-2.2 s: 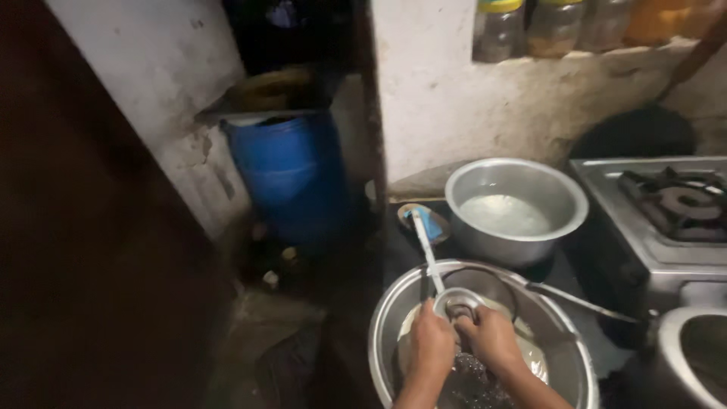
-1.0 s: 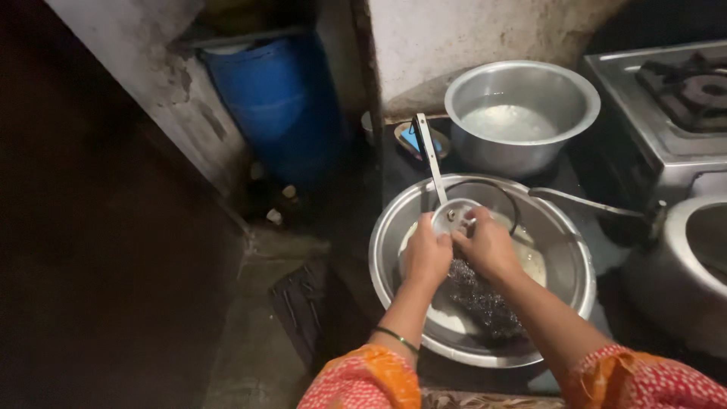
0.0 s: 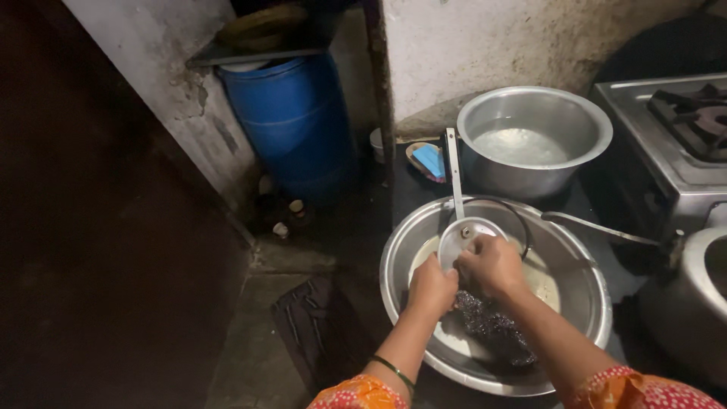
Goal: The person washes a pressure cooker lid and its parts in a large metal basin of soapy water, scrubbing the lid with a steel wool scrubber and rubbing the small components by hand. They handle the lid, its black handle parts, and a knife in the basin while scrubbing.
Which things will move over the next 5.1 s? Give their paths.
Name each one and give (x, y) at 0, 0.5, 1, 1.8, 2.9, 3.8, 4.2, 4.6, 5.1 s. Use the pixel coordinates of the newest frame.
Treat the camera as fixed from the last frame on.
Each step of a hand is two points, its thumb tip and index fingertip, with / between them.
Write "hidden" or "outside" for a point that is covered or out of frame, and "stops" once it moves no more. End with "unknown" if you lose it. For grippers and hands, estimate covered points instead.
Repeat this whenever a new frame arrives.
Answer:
pressure cooker lid with long handle: (468, 249) (470, 249) (468, 254) (474, 250) (471, 266) (460, 252) (455, 262) (459, 255) (464, 256)
steel wool scrubber: (491, 319) (492, 320) (503, 321) (503, 321) (503, 321) (503, 321) (503, 321) (503, 321) (473, 313)
left hand: (455, 270)/(446, 266) (453, 273)/(448, 264) (448, 273)/(440, 265) (454, 266)/(444, 260) (466, 210)/(470, 201) (436, 236)/(436, 231) (428, 242)/(437, 235) (437, 216)/(430, 222) (455, 225)/(445, 229)
right hand: (463, 259)/(472, 258) (467, 282)/(467, 267) (519, 263)/(528, 230) (528, 277)/(528, 275) (486, 228)/(472, 206) (501, 157)/(497, 156) (470, 215)/(449, 213) (476, 219)/(470, 217) (474, 300)/(481, 305)

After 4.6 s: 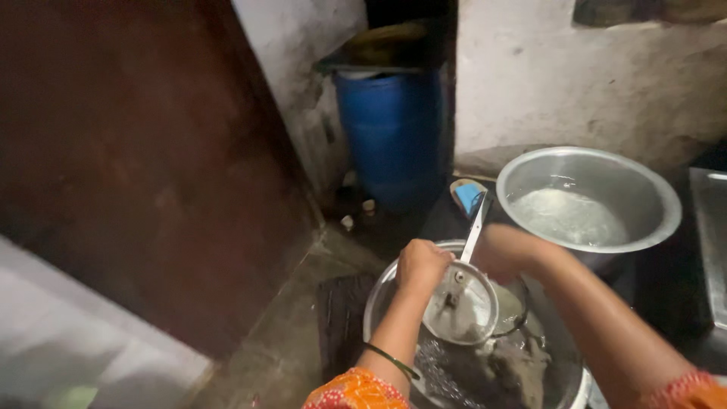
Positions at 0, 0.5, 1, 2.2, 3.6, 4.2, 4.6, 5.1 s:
pressure cooker lid with long handle: (459, 303) (467, 306) (459, 283) (445, 289) (458, 318) (451, 317) (454, 323) (452, 316)
steel wool scrubber: (445, 378) (448, 363) (466, 359) (463, 356) (452, 316) (449, 315) (452, 322) (446, 312)
left hand: (450, 258)/(443, 261) (474, 274)/(465, 274) (465, 255)/(471, 245) (441, 282)/(428, 252) (467, 344)/(467, 283) (473, 360)/(463, 283) stops
right hand: (490, 275)/(488, 272) (465, 354)/(474, 364) (501, 335)/(523, 323) (468, 369)/(461, 342) (483, 324)/(478, 305) (483, 317)/(485, 311) (488, 332)/(485, 317) (483, 325)/(479, 320)

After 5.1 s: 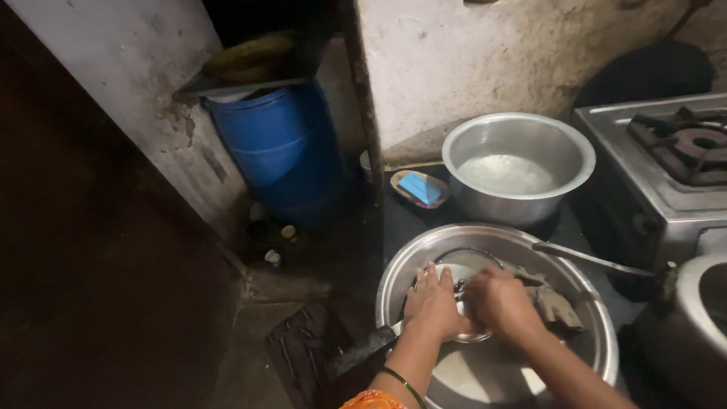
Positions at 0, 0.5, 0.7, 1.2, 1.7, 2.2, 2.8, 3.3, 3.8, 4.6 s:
pressure cooker lid with long handle: (459, 303) (463, 309) (460, 308) (456, 285) (452, 284) (461, 285) (476, 296) (469, 295) stops
steel wool scrubber: (474, 301) (496, 291) (501, 286) (486, 351) (477, 363) outside stops
grey dishcloth: (551, 303) (551, 303) (551, 303) (551, 303) (551, 303) (551, 303) (533, 300) (503, 272) (486, 274) (485, 277)
left hand: (486, 332)/(442, 266) (485, 335)/(443, 277) (457, 318)/(445, 288) (441, 288)/(429, 273) (439, 285)/(423, 270) (446, 286)/(437, 268) (456, 272)/(448, 246) (484, 231)/(505, 241) (484, 243)/(479, 236) (458, 221)/(480, 240)
right hand: (480, 299)/(474, 296) (497, 304)/(492, 272) (498, 296)/(498, 272) (487, 317)/(486, 314) (487, 318)/(490, 315) (514, 230)/(511, 217) (520, 286)/(528, 285) (499, 277)/(496, 248) (501, 278)/(491, 264) (482, 256)/(485, 260)

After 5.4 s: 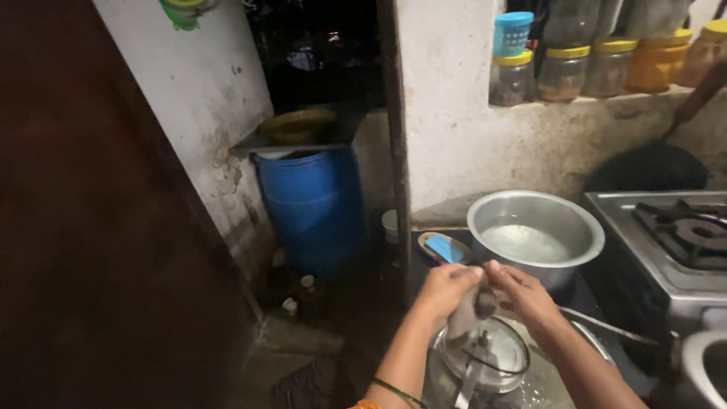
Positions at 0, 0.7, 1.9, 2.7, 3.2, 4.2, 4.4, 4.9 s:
black rubber gasket ring: (488, 341) (456, 336) (450, 326) (486, 325) (494, 319) (492, 329) (507, 321) (500, 336)
grey dishcloth: (470, 307) (453, 282) (470, 278) (556, 320) (546, 276) (517, 291) (546, 301) (533, 313)
left hand: (477, 272)/(479, 275) (431, 274)/(432, 265) (445, 287)/(442, 290) (474, 284)/(476, 288) (524, 272)/(515, 274) (504, 274)/(501, 301) (508, 288)/(502, 318) (505, 328)/(507, 337)
right hand: (498, 267)/(485, 271) (445, 260)/(444, 249) (486, 269)/(472, 264) (556, 295)/(545, 297) (524, 281)/(526, 271) (510, 310)/(511, 293) (547, 295)/(545, 287) (525, 314)/(531, 298)

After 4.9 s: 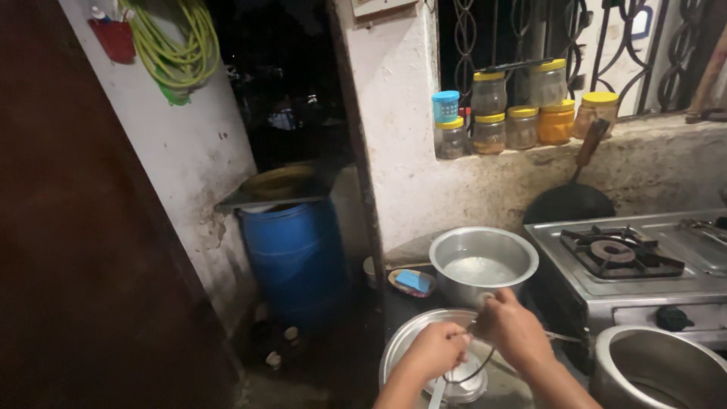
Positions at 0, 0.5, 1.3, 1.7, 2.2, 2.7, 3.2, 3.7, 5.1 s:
grey dishcloth: (483, 317) (472, 310) (487, 328) (479, 329) (478, 330) (492, 324) (481, 331) (498, 316) (485, 320)
left hand: (467, 338)/(471, 346) (466, 322)/(461, 324) (468, 339)/(463, 330) (452, 339)/(456, 336) (463, 337)/(457, 339) (456, 335)/(456, 333) (452, 335)/(453, 338) (459, 333)/(457, 321) (465, 333)/(458, 328)
right hand: (482, 323)/(485, 310) (475, 323)/(477, 316) (486, 342)/(492, 330) (484, 335)/(488, 336) (486, 336)/(483, 326) (492, 328)/(492, 320) (487, 328)/(485, 324) (495, 332)/(497, 323) (490, 330)/(485, 319)

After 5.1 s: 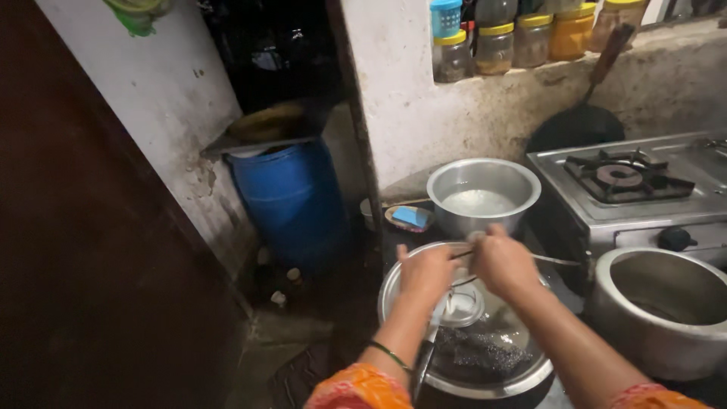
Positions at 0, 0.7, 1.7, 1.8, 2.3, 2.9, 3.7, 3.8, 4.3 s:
black rubber gasket ring: (463, 268) (465, 273) (459, 273) (460, 274) (456, 271) (465, 265) (449, 276) (450, 281) (468, 280)
grey dishcloth: (475, 248) (468, 247) (470, 250) (491, 253) (464, 246) (470, 240) (456, 252) (458, 244) (455, 241)
left hand: (455, 261)/(448, 257) (448, 255)/(450, 259) (445, 257)/(448, 260) (439, 256)/(438, 262) (442, 251)/(443, 256) (452, 245)/(452, 250) (455, 238)/(459, 246) (450, 233)/(458, 237) (425, 226)/(459, 224)
right hand: (480, 257)/(476, 247) (475, 259)/(479, 249) (479, 255)/(479, 249) (480, 253)/(482, 250) (476, 254)/(476, 252) (481, 241)/(480, 236) (465, 248)/(462, 239) (464, 244)/(456, 233) (462, 233)/(458, 219)

